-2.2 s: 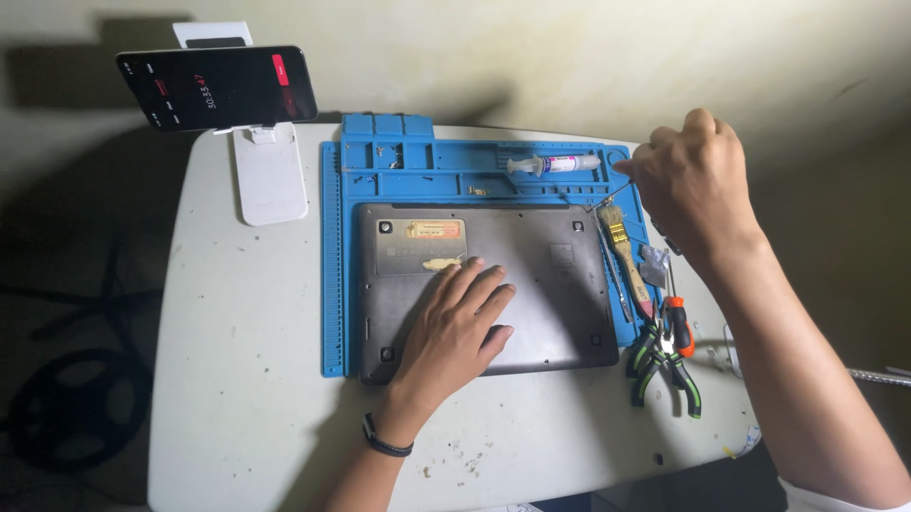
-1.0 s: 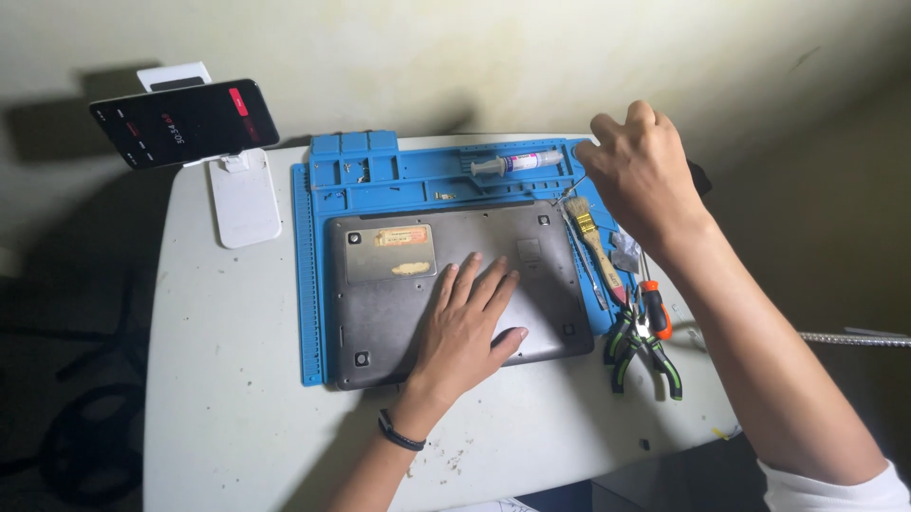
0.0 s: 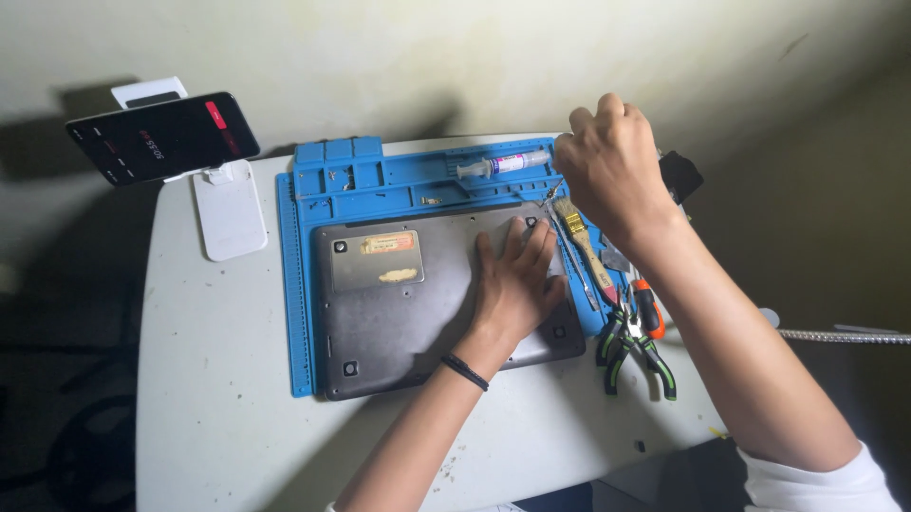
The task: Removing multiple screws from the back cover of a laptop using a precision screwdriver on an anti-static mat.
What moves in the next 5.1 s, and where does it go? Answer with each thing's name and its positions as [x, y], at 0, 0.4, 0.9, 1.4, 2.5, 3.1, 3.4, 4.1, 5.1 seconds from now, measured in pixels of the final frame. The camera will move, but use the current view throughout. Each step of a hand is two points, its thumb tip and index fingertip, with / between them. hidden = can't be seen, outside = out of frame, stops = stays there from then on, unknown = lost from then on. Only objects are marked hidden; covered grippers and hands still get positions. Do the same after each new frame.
black precision screwdriver: [558, 183] [567, 183] [578, 183] [576, 185] [562, 181] [590, 180] [604, 212] [617, 260] [595, 267]
left hand: [563, 278]/[554, 233] [561, 276]/[549, 233] [566, 281]/[555, 235] [565, 280]/[556, 236] [561, 280]/[553, 235] [564, 281]/[553, 236] [543, 290]/[521, 239] [559, 294]/[554, 245] [559, 296]/[552, 249]
right hand: [568, 167]/[588, 166] [579, 169]/[596, 170] [603, 166]/[610, 178] [605, 171]/[609, 186] [569, 161]/[589, 169] [606, 160]/[638, 174] [623, 191]/[640, 205] [658, 230]/[660, 265] [657, 250]/[630, 264]

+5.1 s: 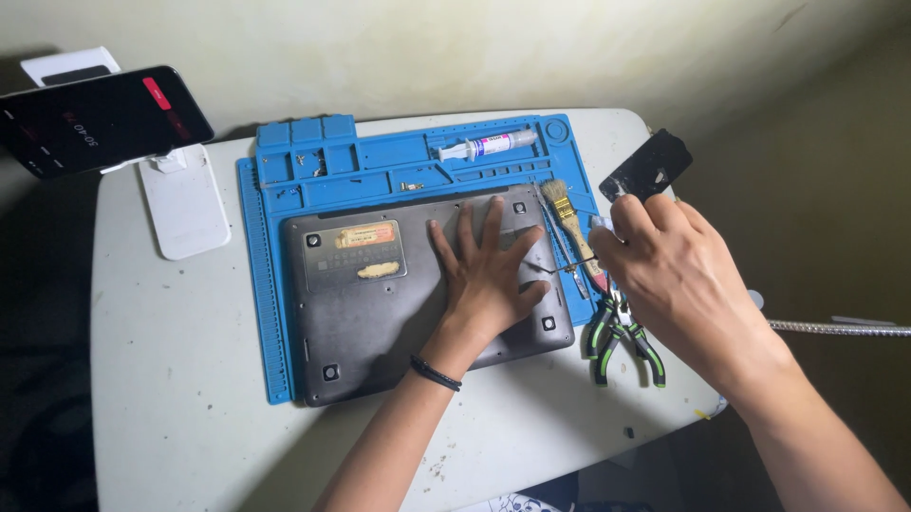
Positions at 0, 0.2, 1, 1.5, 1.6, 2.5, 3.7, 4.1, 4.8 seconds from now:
black precision screwdriver: [587, 260] [579, 263] [582, 262] [592, 259] [591, 260] [633, 245] [582, 261] [583, 266] [580, 276]
left hand: [547, 286]/[539, 237] [544, 287]/[539, 238] [544, 288]/[537, 238] [545, 287]/[541, 236] [545, 287]/[540, 238] [528, 279]/[530, 248] [447, 257]/[451, 261] [456, 277]/[455, 273] [441, 273]/[445, 271]
right hand: [652, 242]/[624, 257] [648, 229]/[638, 280] [607, 240]/[627, 269] [653, 248]/[622, 255] [659, 245]/[636, 272] [663, 230]/[664, 240] [612, 257]/[609, 255] [612, 263]/[608, 262] [617, 265]/[609, 269]

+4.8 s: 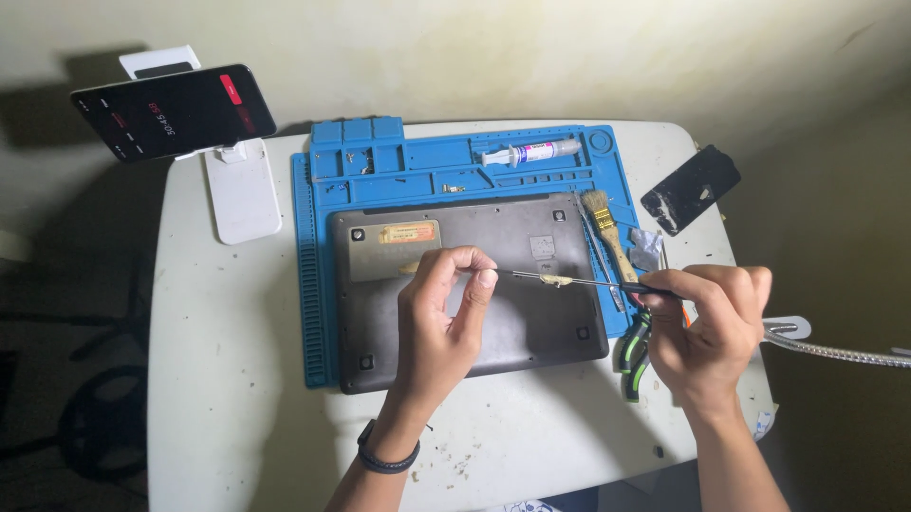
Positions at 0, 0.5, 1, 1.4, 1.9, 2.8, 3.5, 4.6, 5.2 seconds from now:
black precision screwdriver: [621, 286] [642, 280] [623, 292] [622, 295] [622, 296] [597, 301] [595, 309] [620, 292] [622, 288]
tiny laptop screw: [500, 270] [447, 265] [490, 283] [499, 287] [497, 284] hidden hidden [497, 268] [502, 270]
left hand: [485, 273]/[488, 271] [437, 268]/[439, 271] [475, 283]/[481, 285] [488, 289]/[492, 289] [484, 288]/[490, 287] [523, 308]/[537, 297] [539, 318]/[539, 324] [491, 272]/[494, 267] [495, 272]/[498, 272]
right hand: [660, 278]/[651, 281] [674, 280]/[674, 279] [656, 295]/[652, 287] [654, 299]/[651, 290] [653, 300]/[652, 291] [625, 301]/[618, 299] [616, 305]/[613, 304] [655, 286]/[650, 293] [657, 288]/[649, 287]

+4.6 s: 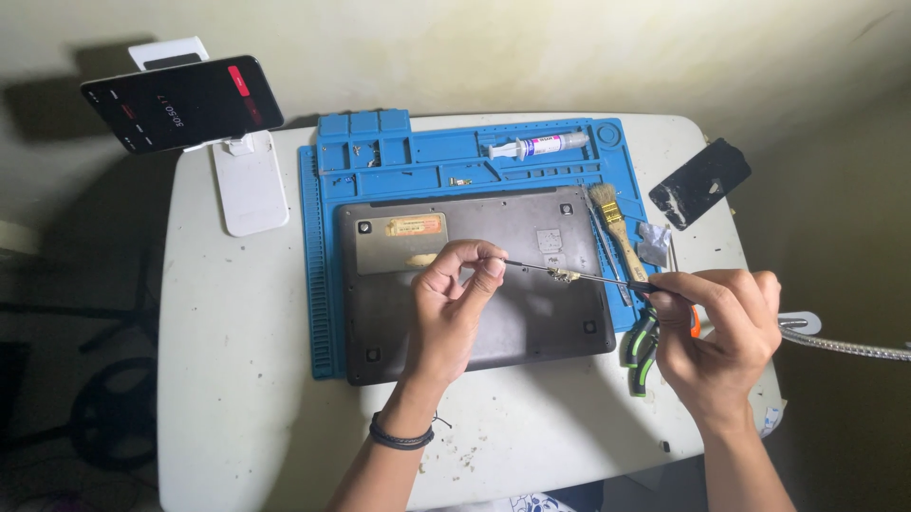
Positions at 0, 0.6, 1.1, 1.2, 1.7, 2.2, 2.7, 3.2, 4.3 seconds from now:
black precision screwdriver: [629, 284] [631, 281] [652, 260] [663, 240] [651, 194] [638, 190] [664, 206] [662, 216] [674, 226]
left hand: [499, 264]/[502, 259] [503, 264]/[506, 264] [519, 273]/[511, 227] [536, 278]/[536, 231] [591, 251]/[582, 203] [591, 252]/[578, 207] [559, 219]/[552, 172] [557, 215]/[562, 207] [557, 222]/[556, 223]
right hand: [665, 279]/[659, 286] [667, 281]/[659, 280] [689, 260]/[675, 269] [713, 234]/[693, 251] [695, 174]/[683, 202] [695, 174]/[663, 199] [721, 188]/[700, 205] [712, 203]/[691, 217] [736, 209]/[710, 231]

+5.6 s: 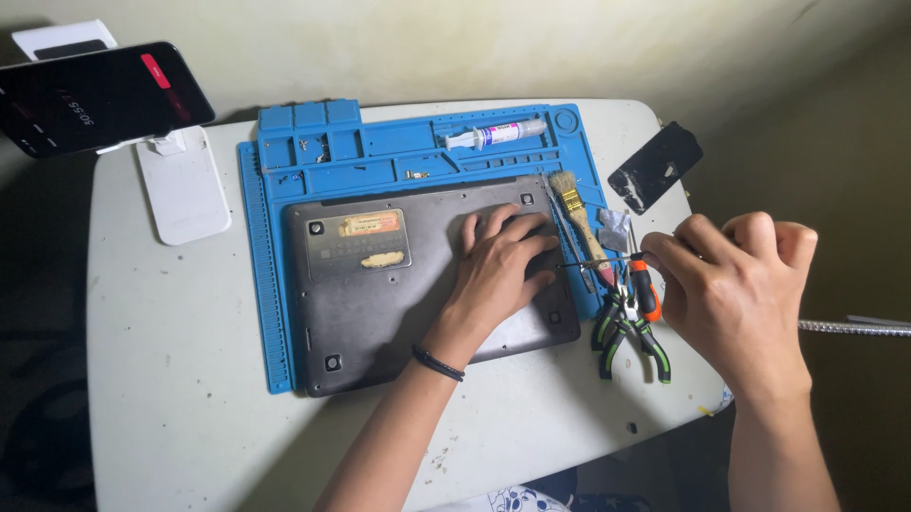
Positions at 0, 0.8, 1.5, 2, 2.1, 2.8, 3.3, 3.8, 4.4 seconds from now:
black precision screwdriver: [628, 257] [596, 258] [588, 256] [590, 260] [591, 261] [591, 262] [591, 260] [584, 264] [594, 260]
right hand: [683, 229]/[660, 261] [681, 237]/[655, 273] [656, 231]/[646, 267] [633, 245]/[632, 267] [659, 233]/[647, 272] [658, 243]/[639, 263] [615, 242]/[643, 272] [657, 245]/[631, 263] [683, 236]/[654, 284]

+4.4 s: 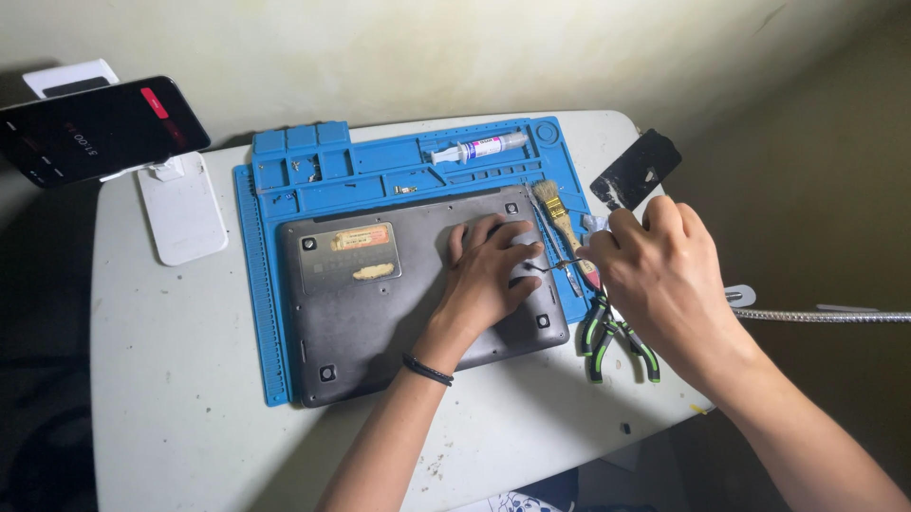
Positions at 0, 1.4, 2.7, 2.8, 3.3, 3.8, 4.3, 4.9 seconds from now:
black precision screwdriver: [572, 260] [564, 290] [542, 294] [559, 286] [564, 290] [581, 268] [578, 186] [554, 176]
left hand: [537, 281]/[541, 258] [494, 302]/[518, 263] [466, 287]/[475, 292] [440, 274]/[446, 268] [447, 272]/[452, 268] [473, 274]/[456, 230] [523, 244]/[524, 201] [525, 242]/[522, 202]
right hand: [654, 233]/[630, 281] [584, 280]/[583, 280] [566, 281]/[577, 301] [592, 274]/[584, 289] [605, 282]/[592, 297] [607, 263]/[604, 271] [610, 161]/[610, 192] [565, 144]/[594, 178]

